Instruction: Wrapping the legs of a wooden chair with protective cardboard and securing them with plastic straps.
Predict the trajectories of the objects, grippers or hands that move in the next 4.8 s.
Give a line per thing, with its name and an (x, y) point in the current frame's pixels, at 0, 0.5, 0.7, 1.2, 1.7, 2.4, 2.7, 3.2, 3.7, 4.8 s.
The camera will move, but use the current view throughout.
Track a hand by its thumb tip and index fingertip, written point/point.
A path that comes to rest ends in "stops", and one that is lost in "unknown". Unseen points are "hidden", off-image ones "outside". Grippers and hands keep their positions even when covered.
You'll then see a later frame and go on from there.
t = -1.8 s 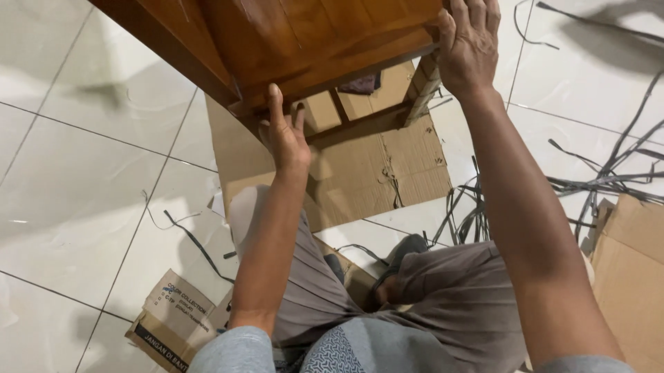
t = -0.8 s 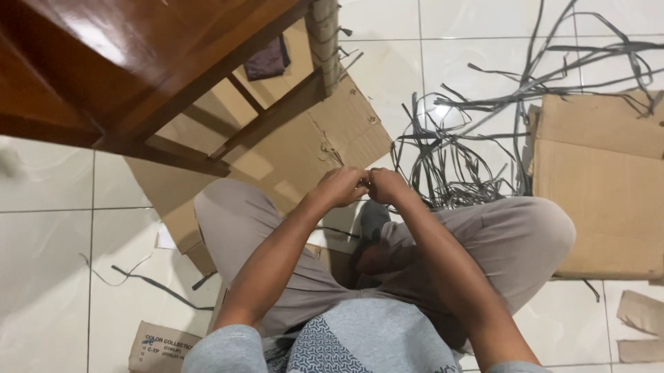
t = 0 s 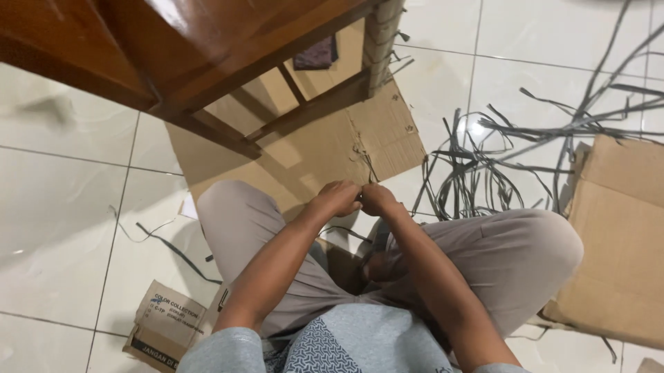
bundle of cardboard strips: hidden hidden hidden (512, 298) (499, 284) (503, 268) (486, 241) (447, 209) (438, 201) (435, 178)
large folded cardboard sheet: (614, 238) (614, 238) (614, 238) (614, 238) outside (661, 255) (617, 168) stops
left hand: (357, 204)/(354, 201) (390, 194)/(392, 187) (419, 200)/(418, 197) (418, 229)/(419, 226) (407, 225)/(409, 222) (407, 222)/(408, 221) (417, 222)/(419, 218) (396, 194)/(392, 191) (396, 187)/(396, 180) (395, 192)/(393, 189)
right hand: (360, 202)/(366, 203) (389, 187)/(391, 181) (443, 182)/(443, 170) (519, 305)/(524, 306) (514, 297)/(517, 305) (513, 273)/(509, 270) (471, 229)/(460, 228) (409, 207)/(417, 206) (441, 220)/(445, 218) (479, 196)/(479, 193)

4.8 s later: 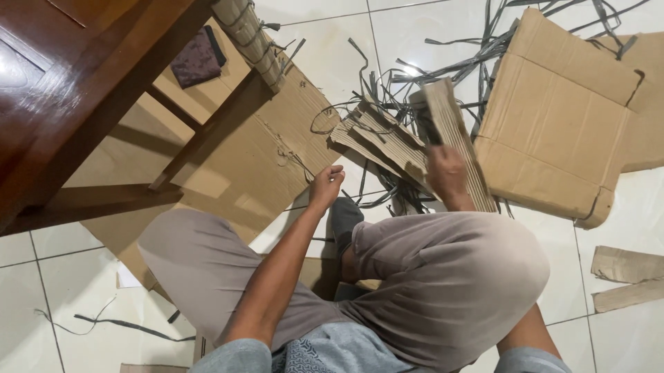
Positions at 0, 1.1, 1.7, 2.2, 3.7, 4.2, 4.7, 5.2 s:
folded cardboard strip: hidden (399, 130) (411, 136) (411, 169) (401, 184) (426, 138) (276, 95) (239, 104)
corrugated cardboard strip: (454, 145) (439, 135) stops
bundle of cardboard strips: (382, 147) (392, 153) (376, 131) stops
left hand: (343, 173)/(341, 168) (354, 182)/(351, 173) (358, 182)/(356, 172) (391, 175)/(378, 154) (386, 190)/(397, 167) (352, 172)/(347, 150) (214, 154)/(204, 141) (186, 150)/(180, 138)
right hand: (429, 157)/(429, 153) (423, 155)/(426, 152) (441, 174)/(448, 165) (454, 183)/(467, 181) (505, 170)/(491, 147) (530, 149)/(481, 130) (343, 42)/(348, 38) (283, 71)/(289, 68)

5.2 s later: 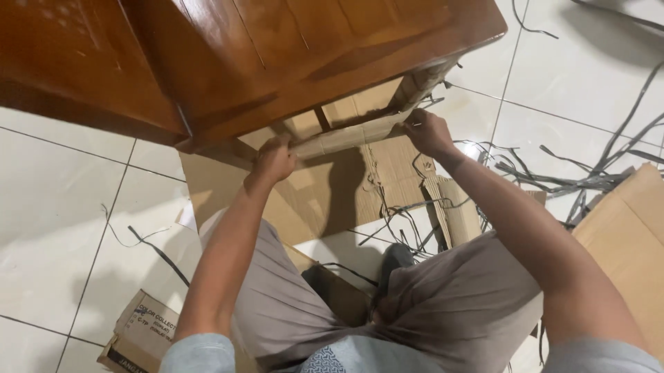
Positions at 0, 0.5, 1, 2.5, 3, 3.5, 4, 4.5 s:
folded cardboard strip: (348, 137) (341, 126) (341, 117) (335, 128) (321, 138) (319, 141) stops
black plastic strap: hidden hidden hidden hidden hidden (409, 152) (410, 153) (384, 166)
left hand: (291, 156)/(288, 144) (287, 139)/(287, 143) (307, 130)/(303, 123) (321, 136)/(316, 128) (299, 150)/(299, 139) (351, 153)/(343, 128) (379, 195)/(376, 178) (370, 173)/(366, 172)
right hand: (401, 127)/(405, 126) (392, 116)/(406, 115) (384, 110)/(378, 103) (384, 114)/(379, 110) (358, 147)/(364, 130) (405, 194)/(407, 184) (411, 177)/(408, 165) (389, 172)/(383, 163)

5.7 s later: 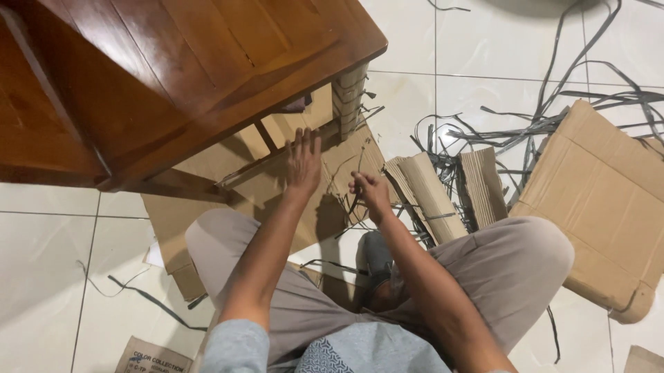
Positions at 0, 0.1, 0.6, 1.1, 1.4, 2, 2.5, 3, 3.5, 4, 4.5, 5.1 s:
folded cardboard strip: (278, 163) (278, 163) (276, 164) (278, 163) (282, 168) (284, 170) (284, 181) (285, 177) (282, 178) (278, 179) (280, 179) (284, 179)
black plastic strap: (357, 184) (355, 184) (349, 189) (341, 187) (342, 167) (338, 154) (336, 161) (338, 154) (331, 157) (330, 164) (335, 159) (334, 166)
left hand: (313, 159)/(317, 137) (311, 154)/(317, 129) (302, 145)/(319, 123) (322, 144)/(321, 124) (327, 151)/(323, 135) (331, 148)/(324, 152) (325, 159)/(315, 156) (327, 157)/(312, 156) (322, 161)/(328, 153) (322, 156)/(325, 154) (327, 160)/(325, 157) (328, 155)/(321, 158)
right hand: (354, 175)/(353, 173) (352, 177)/(352, 178) (347, 189)/(346, 190) (345, 190)/(345, 185) (349, 172)/(347, 166) (339, 148)/(340, 152) (335, 151)/(345, 157) (342, 151)/(340, 158) (329, 136)/(335, 147) (332, 145)/(335, 155) (344, 155)/(347, 150) (338, 162)/(339, 152)

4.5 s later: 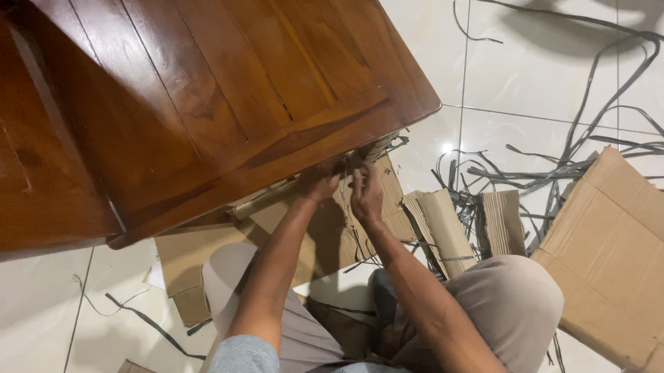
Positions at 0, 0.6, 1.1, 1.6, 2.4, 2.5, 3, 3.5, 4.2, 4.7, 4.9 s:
black plastic strap: (347, 172) (345, 177) (345, 174) (347, 183) (348, 181) (348, 178) (349, 183) (353, 177) (355, 168) (360, 165) (359, 165)
left hand: (338, 174)/(336, 169) (340, 169)/(332, 170) (332, 174)/(326, 158) (344, 179)/(337, 172) (345, 172)/(341, 170) (345, 172)/(341, 170) (336, 168)/(334, 171) (353, 162)/(354, 157) (356, 167)/(358, 165) stops
right hand: (357, 171)/(360, 165) (350, 174)/(351, 164) (347, 178)/(350, 178) (349, 183)/(352, 173) (351, 177)/(354, 167) (354, 178)/(354, 172) (358, 177)/(355, 179) (359, 180)/(356, 177) (357, 175)/(355, 171) (366, 163)/(369, 163) (363, 164)/(365, 166)

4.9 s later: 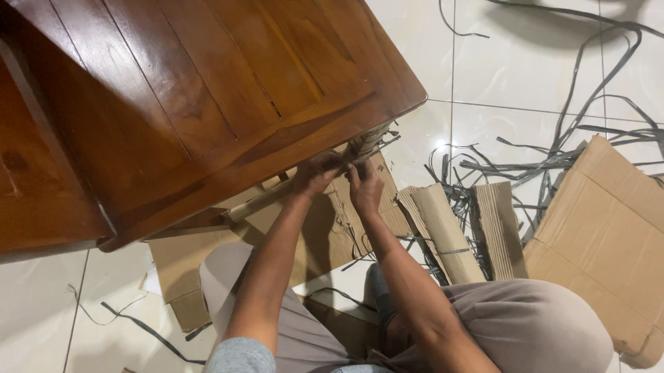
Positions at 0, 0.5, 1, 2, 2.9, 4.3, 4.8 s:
left hand: (341, 168)/(343, 163) (342, 165)/(343, 160) (342, 173)/(343, 164) (344, 168)/(343, 167) (326, 150)/(327, 146) (338, 156)/(338, 155) (342, 164)/(335, 160)

